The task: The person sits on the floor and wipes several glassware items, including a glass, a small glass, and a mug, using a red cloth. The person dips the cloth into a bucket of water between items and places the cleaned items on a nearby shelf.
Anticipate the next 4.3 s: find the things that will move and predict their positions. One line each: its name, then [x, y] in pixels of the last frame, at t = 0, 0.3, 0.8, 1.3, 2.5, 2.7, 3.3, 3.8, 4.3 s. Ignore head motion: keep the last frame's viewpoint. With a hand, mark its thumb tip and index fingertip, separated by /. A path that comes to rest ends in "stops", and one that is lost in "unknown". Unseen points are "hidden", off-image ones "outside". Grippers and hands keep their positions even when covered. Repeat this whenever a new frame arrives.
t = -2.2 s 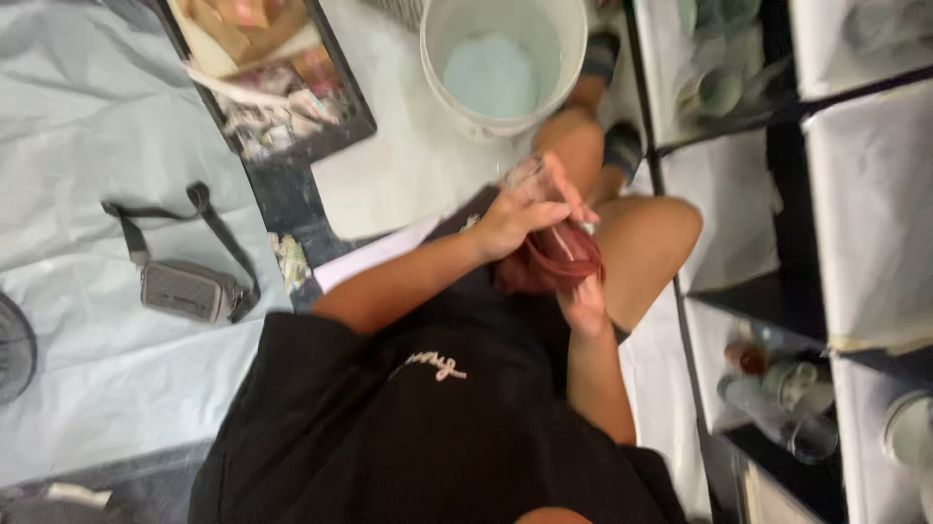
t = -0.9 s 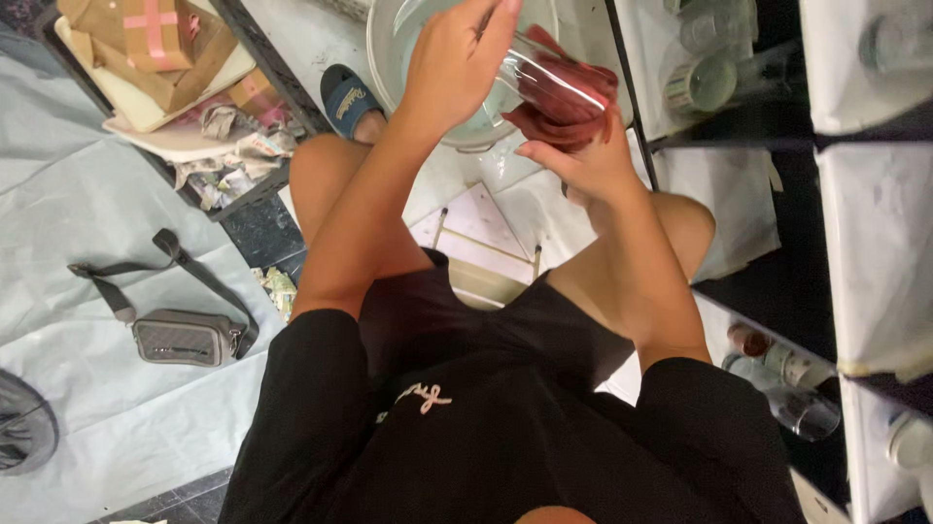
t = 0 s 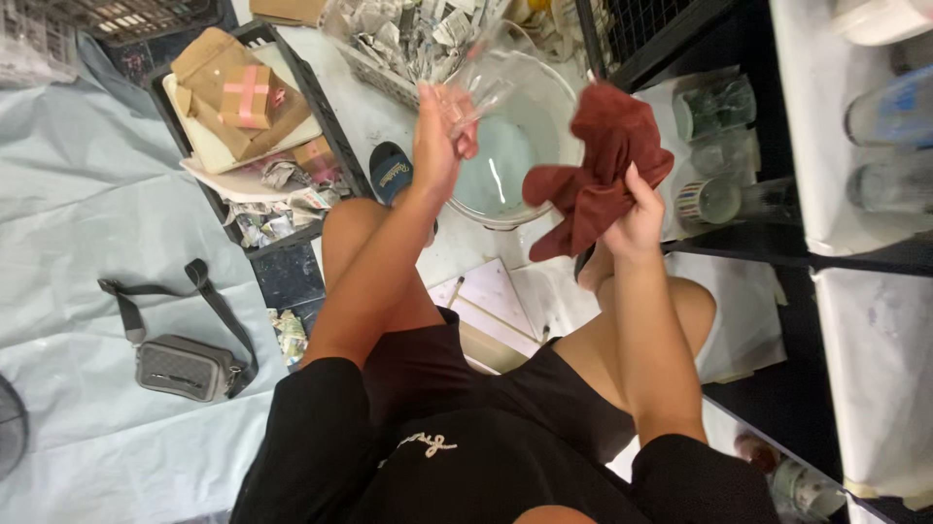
red cloth: [605, 167] [619, 154] [497, 177] [524, 213] [516, 221] [517, 230] [522, 280] [518, 199] [507, 189]
small flared clear glass: [478, 80] [460, 119] hidden hidden [497, 205] [499, 208] [495, 242] [485, 176] [473, 192]
left hand: [420, 88]/[469, 94] [455, 149]/[480, 140] [529, 211]/[534, 188] [532, 216]/[548, 181] [506, 208]/[489, 211] [514, 215]/[489, 213] [510, 258]/[510, 230] [489, 168]/[472, 178] [481, 187]/[480, 189]
right hand: [633, 166]/[619, 137] [622, 184]/[635, 145] [521, 216]/[529, 177] [531, 237]/[556, 187] [519, 243]/[530, 211] [513, 252]/[522, 229] [538, 289]/[511, 269] [536, 194]/[533, 180] [515, 194]/[522, 191]

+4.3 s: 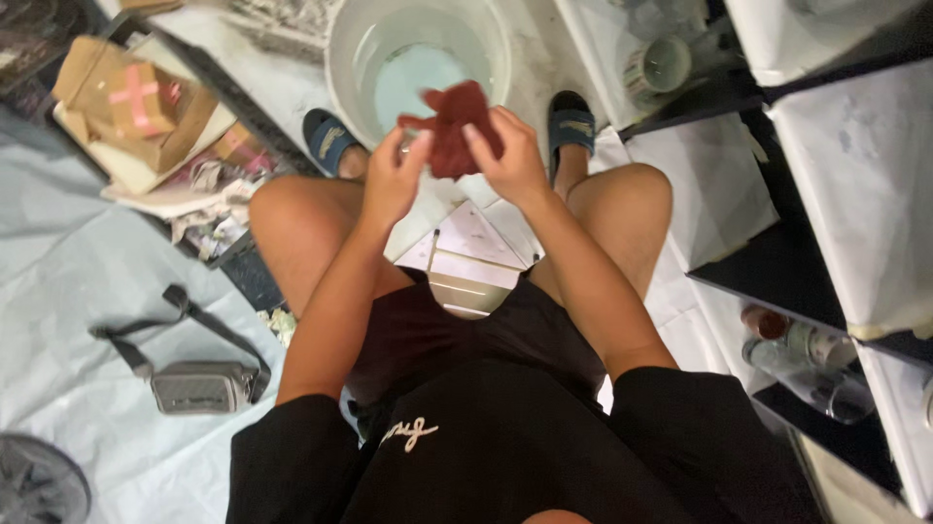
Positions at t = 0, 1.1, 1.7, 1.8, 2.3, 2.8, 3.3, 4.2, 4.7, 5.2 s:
red cloth: [458, 128] [477, 51] [527, 170] [519, 167] [469, 233] [524, 183] [503, 203] [518, 170] [493, 225] [492, 181]
small flared clear glass: [420, 143] hidden [511, 177] [502, 164] [466, 174] [477, 184] [474, 163] [478, 164] [462, 179] [453, 156]
left hand: [425, 136]/[427, 136] [427, 125]/[427, 123] [448, 160]/[457, 141] [455, 183]/[453, 121] [472, 202]/[490, 136] [495, 212]/[467, 162] [485, 173]/[453, 168] [508, 192]/[492, 141] [493, 205]/[489, 169] [494, 172]/[471, 133]
right hand: [468, 131]/[476, 125] [486, 47]/[500, 15] [564, 145]/[511, 133] [551, 136]/[500, 131] [460, 229]/[453, 181] [498, 185]/[516, 128] [463, 201]/[487, 179] [473, 188]/[486, 150] [447, 227]/[442, 199] [449, 193]/[444, 153]

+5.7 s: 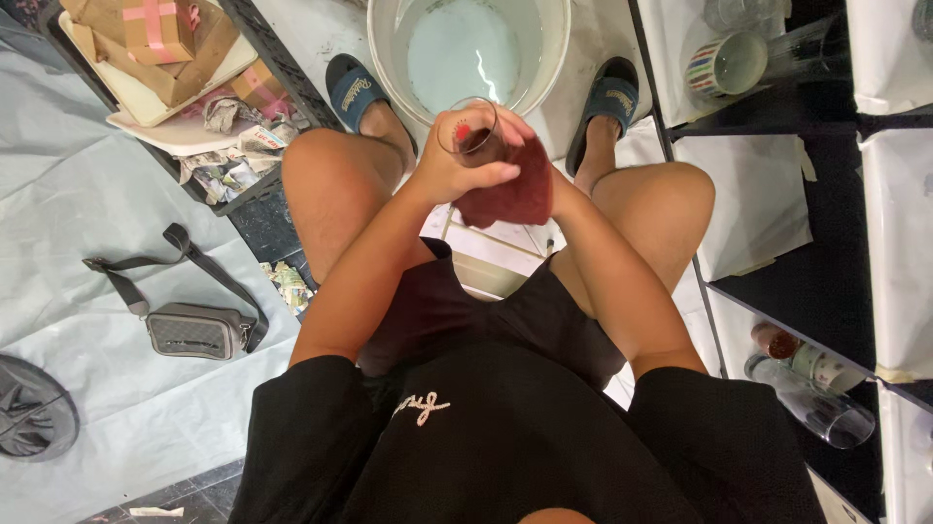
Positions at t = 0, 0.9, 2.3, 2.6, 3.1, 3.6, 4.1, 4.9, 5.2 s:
red cloth: [513, 186] [561, 123] [521, 168] [520, 186] [514, 203] [543, 168] [587, 121] [758, 302] [758, 302]
small flared clear glass: [474, 137] [448, 110] [487, 132] [483, 146] [483, 163] [508, 148] [503, 116] [682, 271] outside
left hand: [515, 169]/[509, 145] [453, 104]/[458, 77] [476, 160]/[486, 89] [438, 97]/[446, 135] [462, 107]/[450, 129] [502, 140]/[489, 123] [458, 78]/[465, 90] [682, 290]/[702, 238] [804, 371]/[891, 321]
right hand: [467, 198]/[459, 165] [521, 146]/[500, 150] [486, 169]/[495, 112] [473, 178]/[474, 143] [492, 227]/[462, 197] [512, 173]/[502, 141] [569, 97]/[572, 104] [714, 319]/[832, 296] [884, 351]/[926, 325]

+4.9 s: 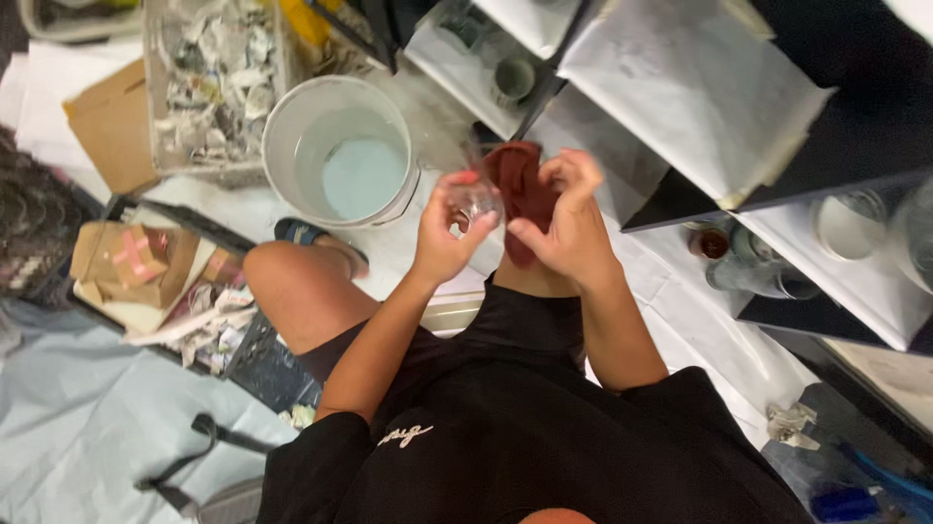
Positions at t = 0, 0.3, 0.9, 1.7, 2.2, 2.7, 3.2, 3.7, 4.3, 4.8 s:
red cloth: [520, 189] [520, 189] [648, 58] [672, 61] [600, 210] [585, 208] [443, 243] [377, 193] [362, 117] [322, 173]
small flared clear glass: [472, 207] [637, 138] outside outside outside outside hidden hidden hidden hidden
tall ribbed clear glass: outside outside outside outside outside [503, 18] [384, 143] [376, 181] [358, 175] [389, 202]
left hand: [493, 220]/[477, 183] [603, 211]/[600, 143] [597, 208]/[595, 165] [564, 165]/[570, 146] outside [524, 9]/outside [313, 136]/[309, 128] [311, 161]/[345, 151] [349, 158]/[299, 138] [358, 187]/[313, 156]
right hand: [510, 219]/[550, 154] [622, 162]/[631, 131] outside outside [625, 191]/[704, 118] [617, 191]/[647, 153] [422, 184]/[414, 150] [346, 192]/[331, 135] [396, 109]/[406, 54] [330, 190]/[304, 156]

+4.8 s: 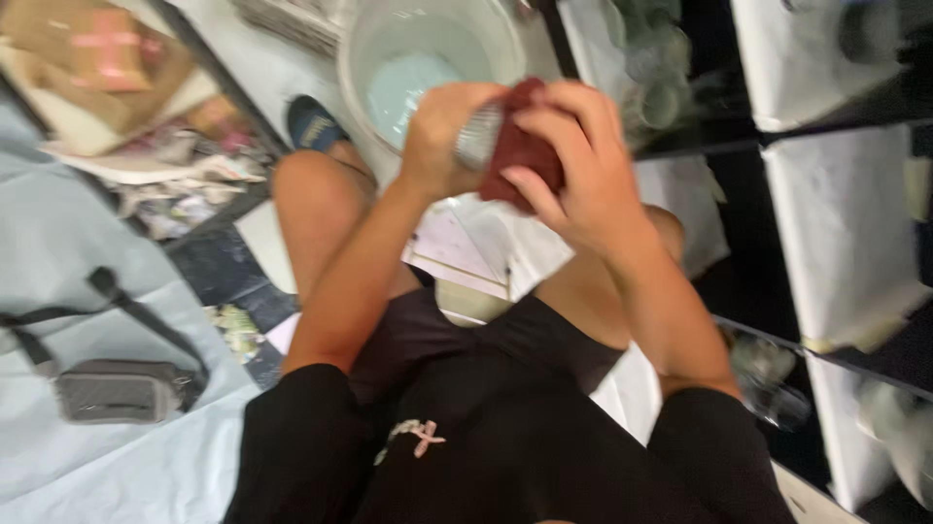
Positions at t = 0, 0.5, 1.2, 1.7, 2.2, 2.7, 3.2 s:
red cloth: [522, 146] [522, 155] [513, 144] [513, 152] [512, 173] [490, 160] [512, 182]
tall ribbed clear glass: [481, 134] [498, 143] [515, 114] [496, 134] [499, 143] [478, 139] [497, 155]
left hand: [509, 148]/[502, 86] [498, 135]/[517, 101] [396, 92]/[450, 45] [471, 106]/[481, 85] [490, 111]/[500, 86] [450, 104]/[476, 77] [489, 151]/[509, 107]
right hand: [510, 169]/[527, 117] [507, 206]/[494, 151] [494, 203]/[496, 148] [509, 188]/[495, 156] [511, 213]/[511, 141] [465, 257]/[495, 152] [531, 230]/[505, 152]

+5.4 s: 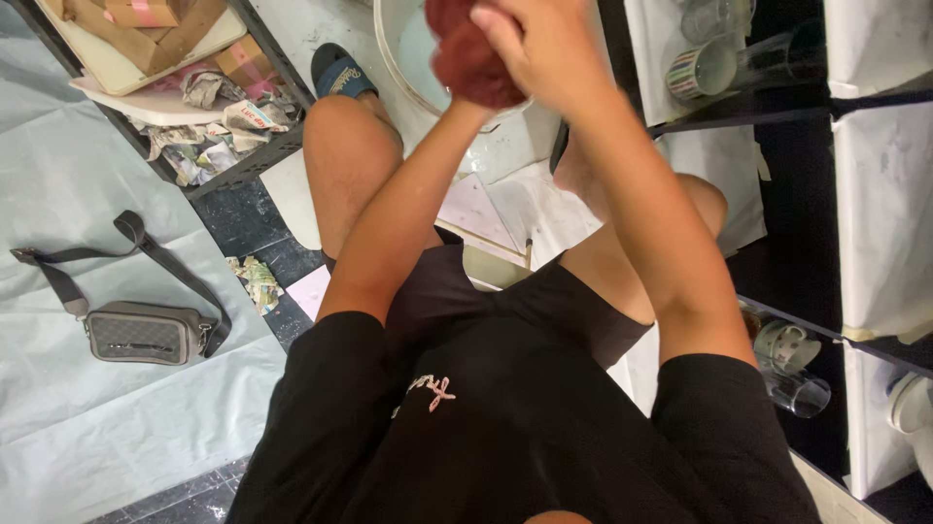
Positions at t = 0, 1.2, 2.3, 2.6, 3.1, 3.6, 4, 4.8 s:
red cloth: [474, 51] [545, 70] [580, 97] [535, 93] [538, 129] [536, 131] [560, 94] [512, 145]
tall ribbed clear glass: hidden [505, 60] [532, 75] [486, 70] [499, 84] [514, 80] [497, 87] [497, 96]
left hand: [541, 32]/outside [515, 19]/outside [509, 43]/[516, 31] [503, 44]/[519, 44] [504, 66]/[500, 17] [519, 75]/[534, 18] [471, 41]/[491, 38] [441, 54]/[483, 29]
right hand: [486, 22]/[489, 8] outside [569, 112]/[579, 82] [549, 110]/[554, 78] [520, 118]/[538, 114] [524, 135]/[528, 112] [556, 110]/[571, 79] [511, 145]/[501, 119]

